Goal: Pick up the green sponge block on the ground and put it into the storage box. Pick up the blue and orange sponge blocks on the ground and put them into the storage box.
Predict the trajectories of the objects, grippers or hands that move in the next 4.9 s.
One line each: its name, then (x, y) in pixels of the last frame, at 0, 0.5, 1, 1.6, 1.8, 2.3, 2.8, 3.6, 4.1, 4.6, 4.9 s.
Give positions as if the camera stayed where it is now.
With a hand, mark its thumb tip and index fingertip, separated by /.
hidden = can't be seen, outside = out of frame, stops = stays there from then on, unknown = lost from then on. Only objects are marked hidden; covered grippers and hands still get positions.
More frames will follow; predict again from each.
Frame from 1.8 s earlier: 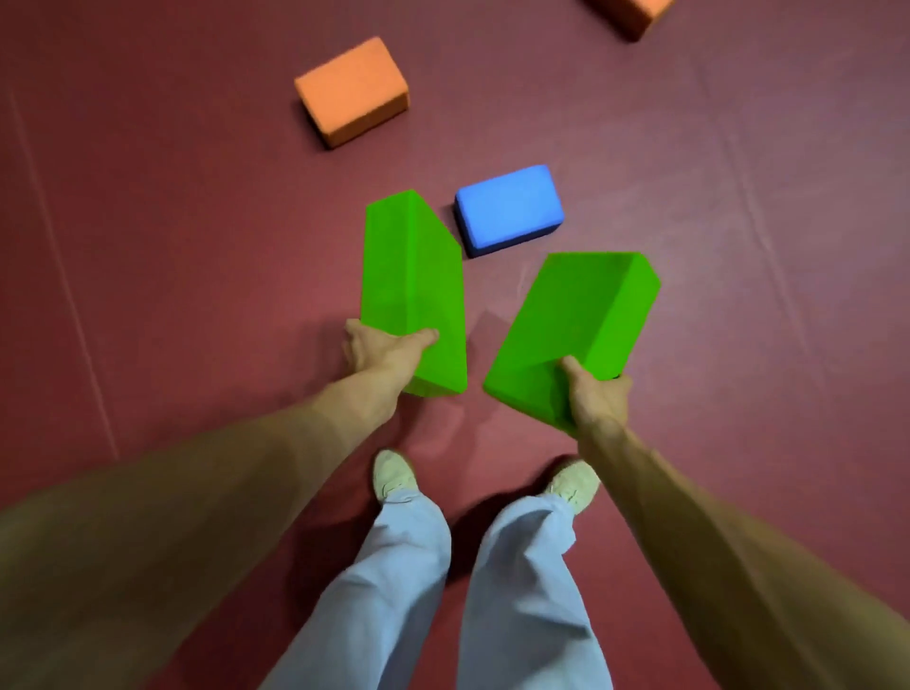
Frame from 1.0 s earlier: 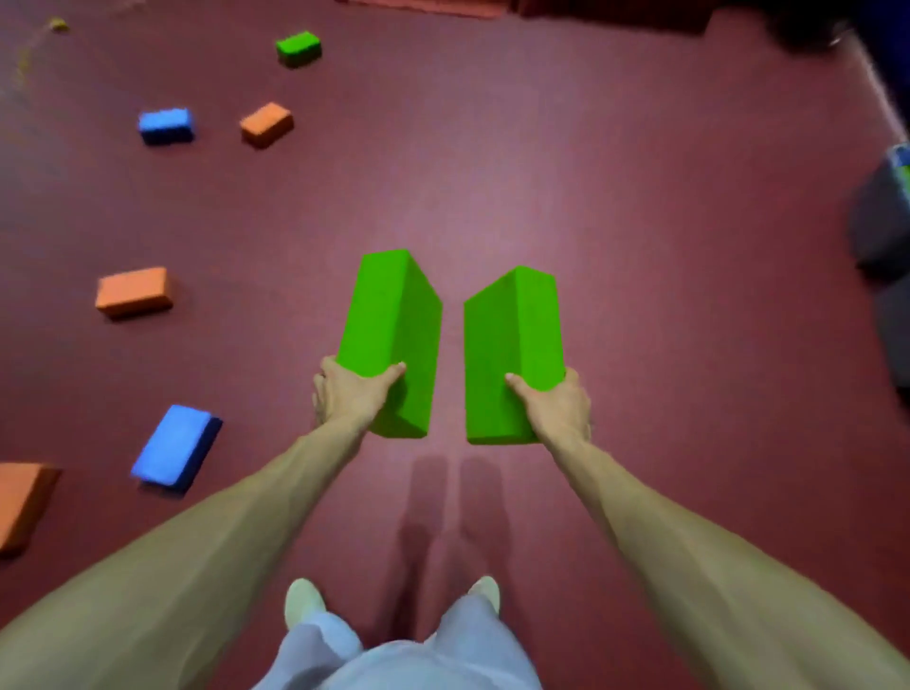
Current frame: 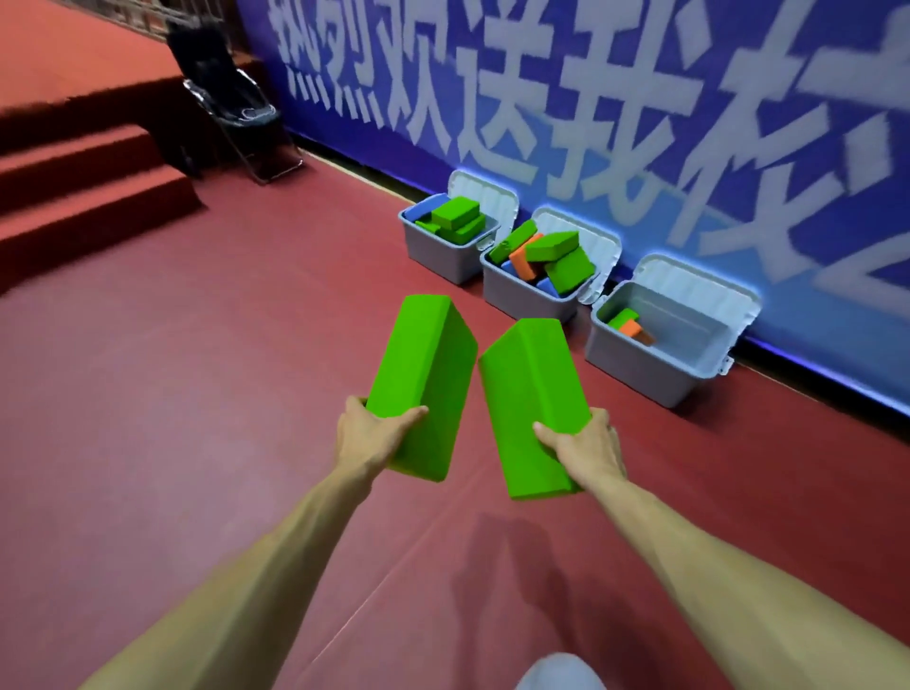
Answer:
green sponge block: (424, 381) (616, 268) (683, 223) (675, 223) (690, 241) (676, 315) (670, 329) (683, 242) hidden hidden hidden
green sponge block: (535, 407) (698, 311) (750, 268) (736, 244) (740, 265) (704, 326) (689, 341) (702, 245) hidden hidden hidden
left hand: (430, 405)/(381, 407) (613, 278)/(571, 282) (694, 220)/(648, 241) (683, 221)/(650, 227) (697, 240)/(667, 242) (685, 315)/(661, 311) (669, 325)/(659, 326) (647, 213)/(640, 223) (496, 257)/(486, 268) (406, 431)/(387, 473) (302, 464)/(277, 524)
right hand: (534, 426)/(582, 417) (679, 322)/(705, 349) (735, 273)/(761, 305) (731, 241)/(757, 263) (735, 262)/(758, 282) (695, 319)/(712, 340) (684, 345)/(690, 350) (659, 226)/(658, 229) (529, 243)/(528, 247) (397, 356)/(385, 361) (272, 404)/(277, 406)

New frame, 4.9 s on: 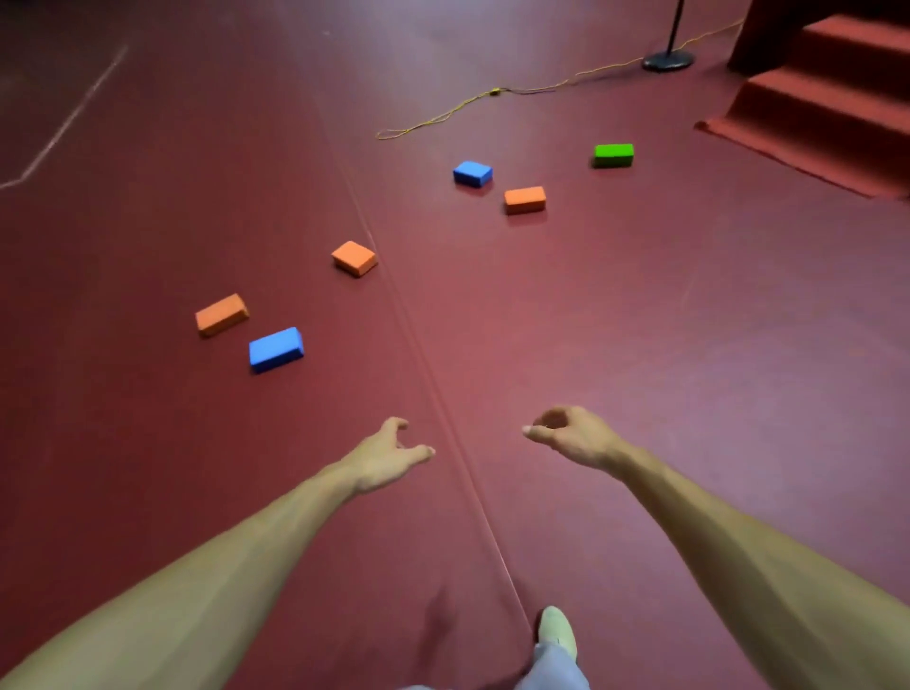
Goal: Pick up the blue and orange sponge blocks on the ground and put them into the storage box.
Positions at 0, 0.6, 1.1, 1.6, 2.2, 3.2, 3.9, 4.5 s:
blue sponge block: (276, 349) (276, 349) (276, 349) (276, 349) (276, 349) (267, 343) (170, 329) (167, 331)
left hand: (433, 446)/(409, 425) (268, 350)/(259, 358) (182, 299)/(180, 310) (182, 221)/(181, 232) (168, 262)/(169, 269) (249, 345)/(242, 357) (168, 325)/(149, 341) (173, 325)/(154, 335)
right hand: (520, 431)/(533, 439) (328, 322)/(344, 327) (241, 272)/(259, 272) (223, 204)/(236, 208) (199, 245)/(208, 246) (274, 328)/(281, 326) (192, 308)/(195, 307) (222, 313)/(221, 303)

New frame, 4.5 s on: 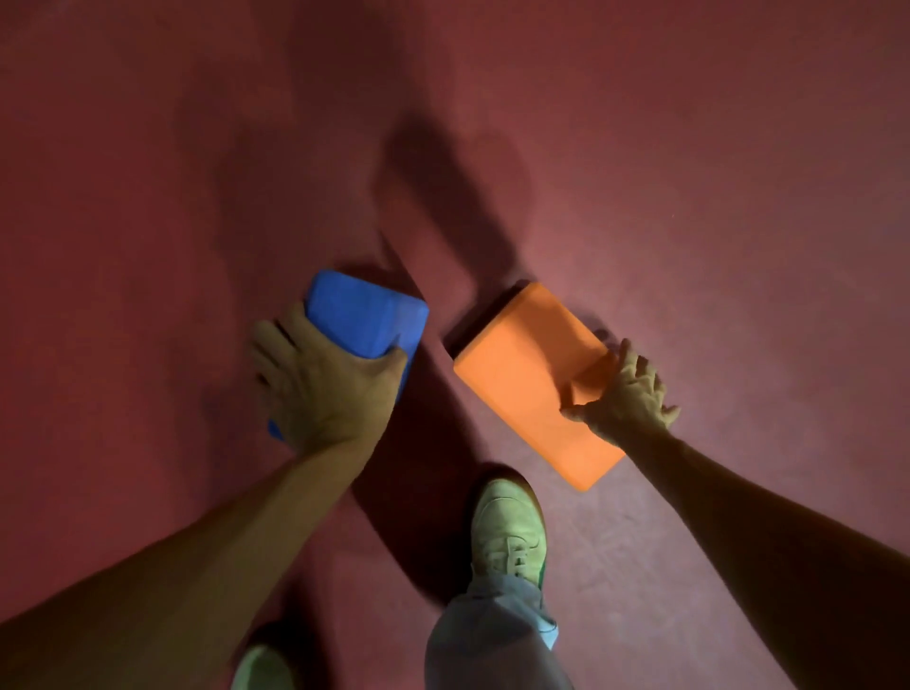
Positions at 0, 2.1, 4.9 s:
blue sponge block: (361, 330) hidden outside
orange sponge block: (540, 381) hidden outside

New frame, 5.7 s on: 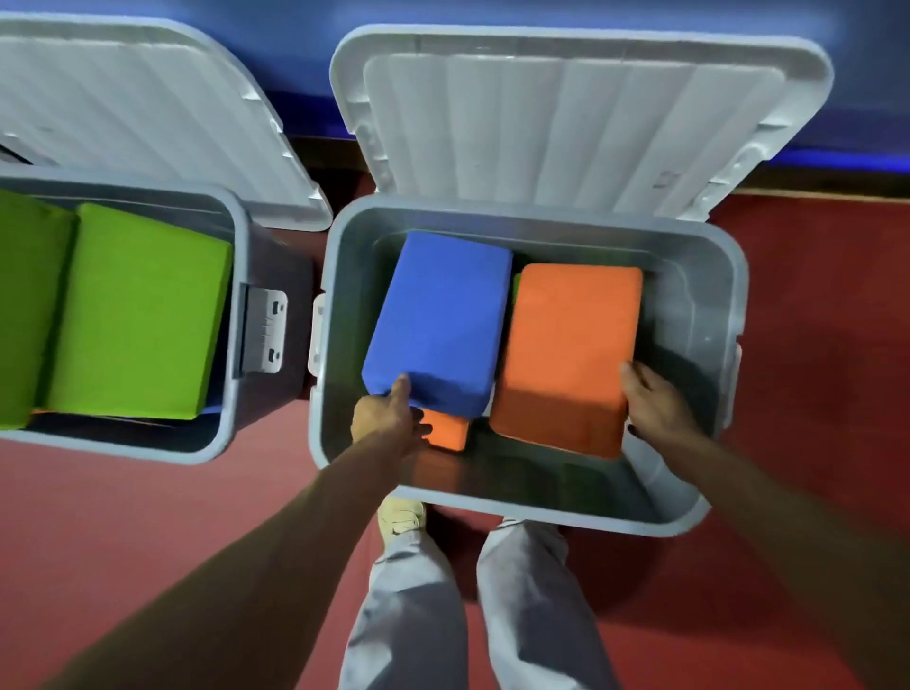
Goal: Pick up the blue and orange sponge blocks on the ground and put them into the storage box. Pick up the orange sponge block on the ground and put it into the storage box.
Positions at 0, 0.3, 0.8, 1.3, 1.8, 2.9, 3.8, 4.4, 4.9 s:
orange sponge block: (567, 357) (582, 388) (582, 388) (582, 388) hidden hidden hidden hidden hidden
left hand: (410, 379)/(417, 408) (438, 357)/(443, 372) outside unknown
right hand: (616, 363)/(614, 366) (631, 385)/(630, 370) (543, 480)/(559, 577) unknown

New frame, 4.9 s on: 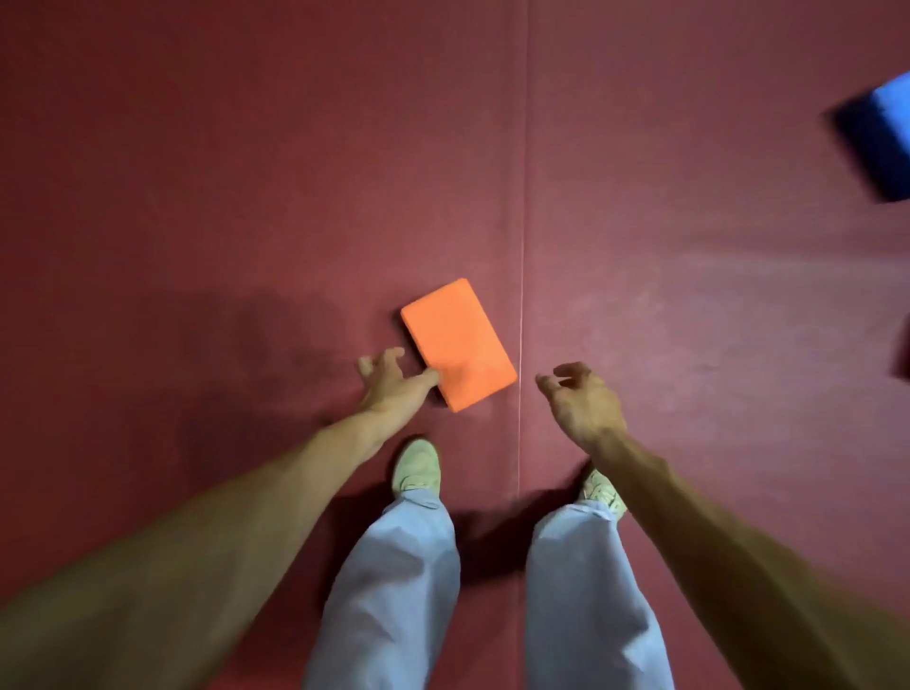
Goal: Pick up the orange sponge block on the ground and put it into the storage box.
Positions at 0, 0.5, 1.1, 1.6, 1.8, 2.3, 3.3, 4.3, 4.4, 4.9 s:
orange sponge block: (458, 343) (457, 342) (636, 301) outside outside outside outside outside outside hidden
left hand: (440, 370)/(405, 350) (456, 371)/(448, 376) (636, 331)/(578, 310) outside/(875, 240) outside outside outside/(887, 288) outside outside unknown
right hand: (542, 374)/(552, 370) (493, 390)/(510, 366) (664, 353)/(677, 350) outside outside outside outside outside outside unknown

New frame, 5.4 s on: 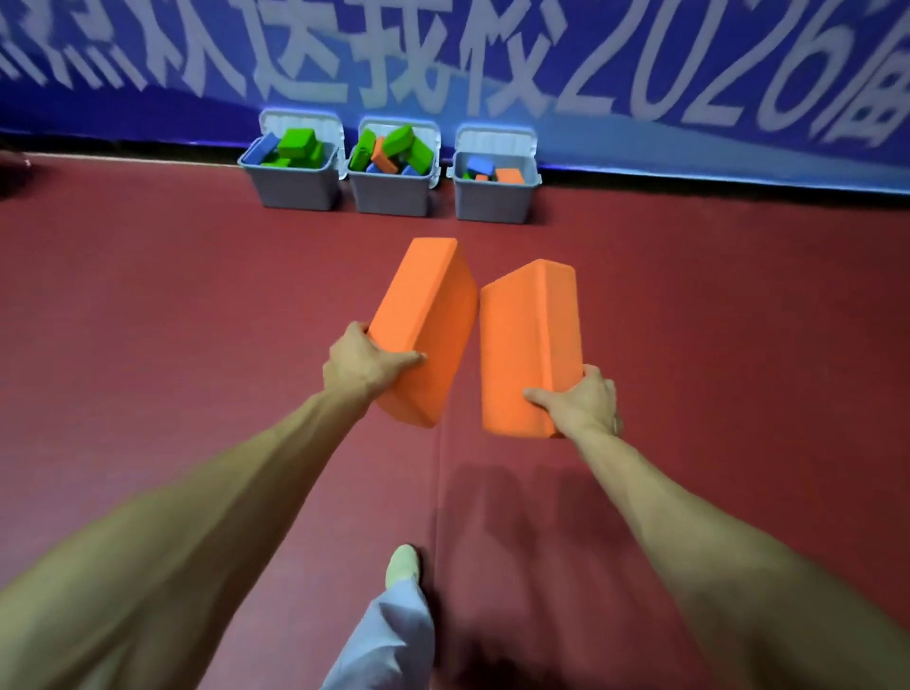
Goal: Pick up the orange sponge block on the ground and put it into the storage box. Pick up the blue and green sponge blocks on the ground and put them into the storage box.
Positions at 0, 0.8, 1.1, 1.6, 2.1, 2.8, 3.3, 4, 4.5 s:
orange sponge block: (424, 329) (516, 164) (539, 114) (481, 94) (480, 73) (495, 110) (492, 134) (489, 119) (489, 119)
orange sponge block: (532, 349) (576, 205) (587, 158) (529, 123) (524, 107) (523, 159) (514, 187) stops
left hand: (424, 349)/(373, 329) (518, 172)/(485, 164) (534, 128)/(512, 114) (481, 98)/(462, 95) (481, 75)/(464, 76) (494, 105)/(484, 115) (481, 131)/(475, 137) (489, 51)/(492, 52) (440, 50)/(440, 59)
right hand: (524, 386)/(580, 368) (573, 196)/(604, 202) (587, 145)/(614, 149) (527, 100)/(547, 103) (522, 83)/(539, 90) (530, 127)/(535, 136) (527, 154)/(528, 159) (507, 73)/(507, 73) (451, 57)/(450, 63)

